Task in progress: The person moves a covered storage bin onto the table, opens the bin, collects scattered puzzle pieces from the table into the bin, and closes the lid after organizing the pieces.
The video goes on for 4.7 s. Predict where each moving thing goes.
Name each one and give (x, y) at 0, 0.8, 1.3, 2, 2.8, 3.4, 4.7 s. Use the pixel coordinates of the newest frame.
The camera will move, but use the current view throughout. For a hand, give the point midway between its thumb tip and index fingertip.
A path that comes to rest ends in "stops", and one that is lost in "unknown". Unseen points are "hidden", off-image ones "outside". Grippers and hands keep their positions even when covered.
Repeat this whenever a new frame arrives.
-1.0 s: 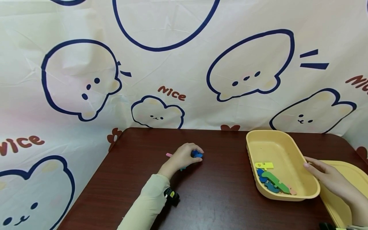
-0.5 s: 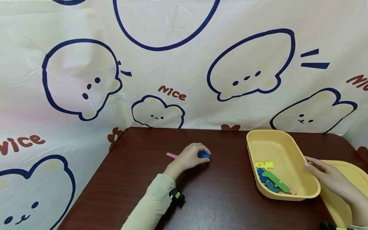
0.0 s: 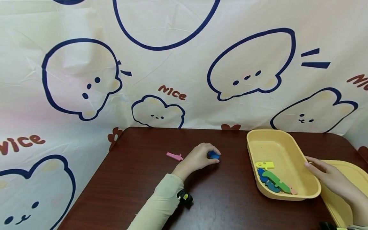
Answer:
blue puzzle piece: (213, 155) (228, 152) (238, 151) (251, 151) (264, 155) (267, 156) (259, 160)
left hand: (216, 158) (232, 155) (240, 153) (253, 154) (267, 159) (270, 161) (267, 161)

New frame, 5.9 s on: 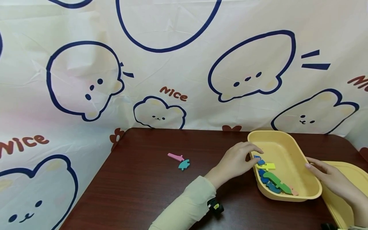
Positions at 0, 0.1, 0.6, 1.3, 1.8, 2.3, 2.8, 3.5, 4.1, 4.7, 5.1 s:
left hand: (257, 157) (256, 157) (245, 158) (231, 156) (221, 155) (211, 157) (203, 159) (192, 161) (186, 163) stops

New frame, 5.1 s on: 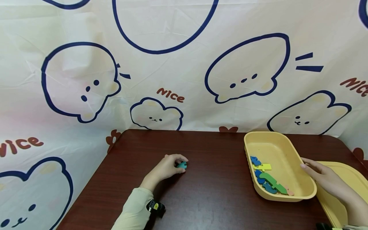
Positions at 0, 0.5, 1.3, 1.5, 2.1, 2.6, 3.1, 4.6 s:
teal fish-shaped puzzle piece: (182, 165) (182, 167) (184, 164) (185, 164) (192, 163) (199, 163) (205, 162) (224, 164)
left hand: (183, 166) (183, 168) (185, 165) (186, 164) (194, 164) (201, 164) (207, 163) (228, 165)

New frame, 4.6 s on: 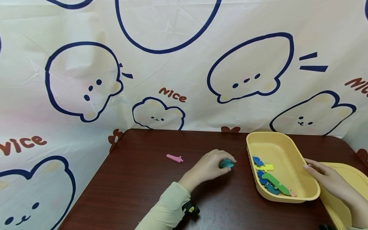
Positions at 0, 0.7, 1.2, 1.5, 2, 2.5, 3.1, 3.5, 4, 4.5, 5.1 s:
teal fish-shaped puzzle piece: (227, 164) (239, 164) (246, 164) (252, 165) (260, 167) (269, 170) (278, 173) (281, 173) (283, 174) (283, 174) (281, 173)
left hand: (230, 166) (243, 166) (250, 167) (255, 168) (264, 171) (273, 175) (283, 177) (287, 178) (288, 178) (289, 178) (288, 175)

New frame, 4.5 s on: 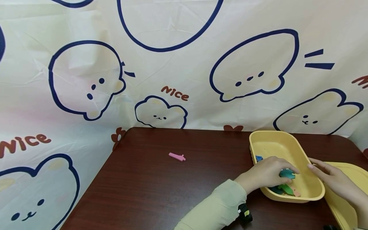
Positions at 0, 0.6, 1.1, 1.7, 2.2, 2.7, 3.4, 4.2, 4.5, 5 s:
left hand: (292, 178) (292, 175) (281, 166) (264, 162) (254, 157) (242, 153) (224, 155) (204, 155) (197, 153) (188, 152)

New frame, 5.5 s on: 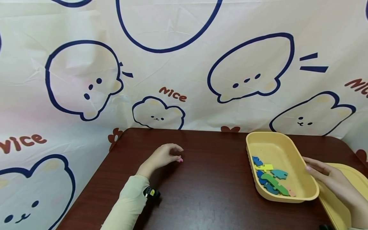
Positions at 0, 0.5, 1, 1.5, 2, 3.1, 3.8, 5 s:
long pink puzzle piece: (180, 160) (176, 157) (175, 158) (177, 157) (179, 156) (192, 155) (200, 157) (225, 155)
left hand: (178, 155) (176, 158) (175, 159) (177, 158) (178, 158) (190, 156) (199, 159) (225, 159)

